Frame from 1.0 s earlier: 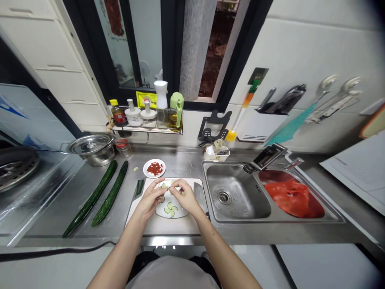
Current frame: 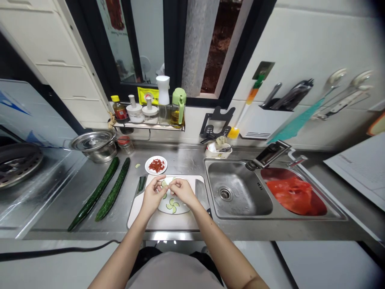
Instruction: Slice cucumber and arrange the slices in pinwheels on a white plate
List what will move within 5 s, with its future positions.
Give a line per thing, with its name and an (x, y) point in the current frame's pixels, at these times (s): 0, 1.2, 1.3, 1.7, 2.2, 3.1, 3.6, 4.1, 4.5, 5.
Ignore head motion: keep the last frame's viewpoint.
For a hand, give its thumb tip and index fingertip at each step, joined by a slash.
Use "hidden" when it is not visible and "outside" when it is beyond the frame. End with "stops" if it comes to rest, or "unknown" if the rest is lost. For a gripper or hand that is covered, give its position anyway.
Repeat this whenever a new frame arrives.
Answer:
left hand: (169, 187)/(166, 177) (160, 191)/(161, 190) (160, 191)/(160, 190) (159, 191)/(160, 191) (162, 190)/(161, 190) (161, 189)/(159, 189) (163, 190)/(159, 190) (163, 190)/(159, 191) (162, 189)/(161, 191) (160, 197)/(159, 195)
right hand: (170, 187)/(170, 187) (168, 188)/(166, 189) (168, 187)/(166, 189) (167, 188)/(166, 189) (167, 188)/(166, 189) (172, 188)/(171, 188) (171, 190)/(171, 188) (169, 188)/(169, 188) (192, 189)/(189, 191) (203, 195)/(202, 196)

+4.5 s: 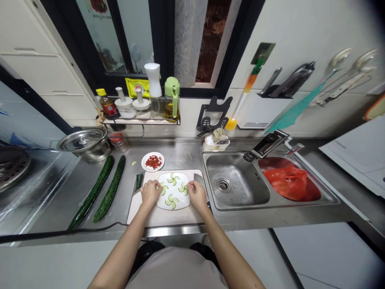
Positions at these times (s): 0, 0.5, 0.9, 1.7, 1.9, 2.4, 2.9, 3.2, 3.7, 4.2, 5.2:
small red chili piece: hidden hidden hidden hidden hidden hidden hidden (157, 159) (157, 164) (173, 175) (173, 177)
left hand: (160, 186)/(159, 188) (158, 194)/(157, 192) (157, 194)/(155, 194) (157, 192)/(155, 193) (155, 193)/(153, 194) (153, 196)/(151, 197) (156, 192)/(155, 193) (157, 191)/(155, 192) (154, 168)/(155, 169) (164, 178)/(164, 177) (170, 179)/(170, 179)
right hand: (190, 185)/(188, 186) (202, 190)/(201, 191) (174, 166)/(173, 167) (164, 158)/(161, 158) (163, 156)/(161, 156) (159, 158)/(156, 158) unknown

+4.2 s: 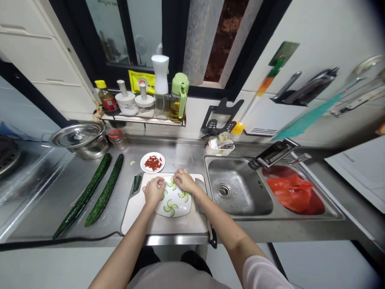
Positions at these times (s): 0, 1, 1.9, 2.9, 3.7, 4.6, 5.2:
small red chili piece: hidden hidden hidden hidden hidden (158, 161) (175, 177)
left hand: (164, 182)/(163, 181) (170, 183)/(170, 183) (172, 181)/(170, 181) (166, 183)/(166, 182) (159, 195)/(158, 194) (159, 194)/(159, 194) (168, 181)/(168, 181)
right hand: (176, 180)/(174, 181) (175, 182)/(173, 181) (175, 181)/(175, 176) (179, 174)/(178, 173) (156, 166)/(154, 167) (157, 160)/(158, 161) (175, 176)/(176, 178)

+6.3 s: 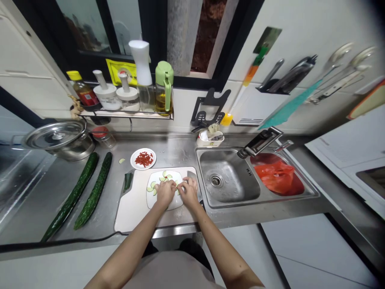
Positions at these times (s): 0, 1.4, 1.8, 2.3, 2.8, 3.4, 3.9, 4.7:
left hand: (174, 186)/(175, 187) (174, 185)/(174, 184) (176, 185)/(176, 185) (170, 186)/(171, 185) (160, 192)/(159, 190) (151, 193)/(150, 191) (148, 193)/(148, 192) (151, 193)/(151, 192)
right hand: (179, 186)/(179, 189) (182, 185)/(182, 184) (181, 186)/(181, 185) (187, 181)/(186, 181) (160, 165)/(158, 165) (148, 160)/(146, 160) (146, 158)/(145, 160) (152, 159)/(151, 160)

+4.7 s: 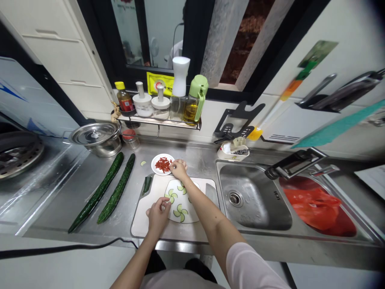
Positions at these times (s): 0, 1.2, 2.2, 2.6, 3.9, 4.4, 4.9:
small red chili piece: (170, 166) (180, 209) (180, 212) stops
left hand: (169, 202)/(169, 201) (176, 208)/(176, 206) (179, 211)/(177, 209) (179, 211)/(178, 210) (175, 206)/(176, 203) (170, 206)/(170, 202) (164, 206)/(164, 202)
right hand: (171, 166)/(170, 167) (182, 210)/(180, 212) (184, 212)/(182, 213) (183, 212)/(183, 212) (189, 193)/(187, 193) (168, 167)/(166, 168) (163, 164)/(162, 165)

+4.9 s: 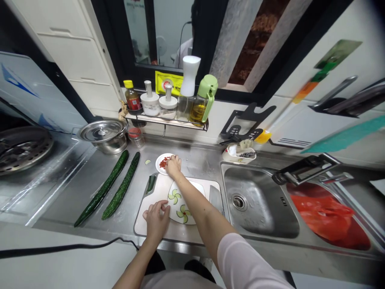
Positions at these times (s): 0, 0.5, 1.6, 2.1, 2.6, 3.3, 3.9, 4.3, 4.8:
small red chili piece: hidden (166, 167) (181, 180) (177, 194) (174, 197) stops
left hand: (167, 206)/(167, 202) (165, 208)/(166, 204) (170, 201)/(170, 199) (169, 197)/(169, 194) (170, 196)/(171, 192) stops
right hand: (167, 164)/(166, 165) (167, 163)/(167, 165) (181, 178)/(181, 180) (177, 193)/(177, 195) (175, 196)/(174, 197) stops

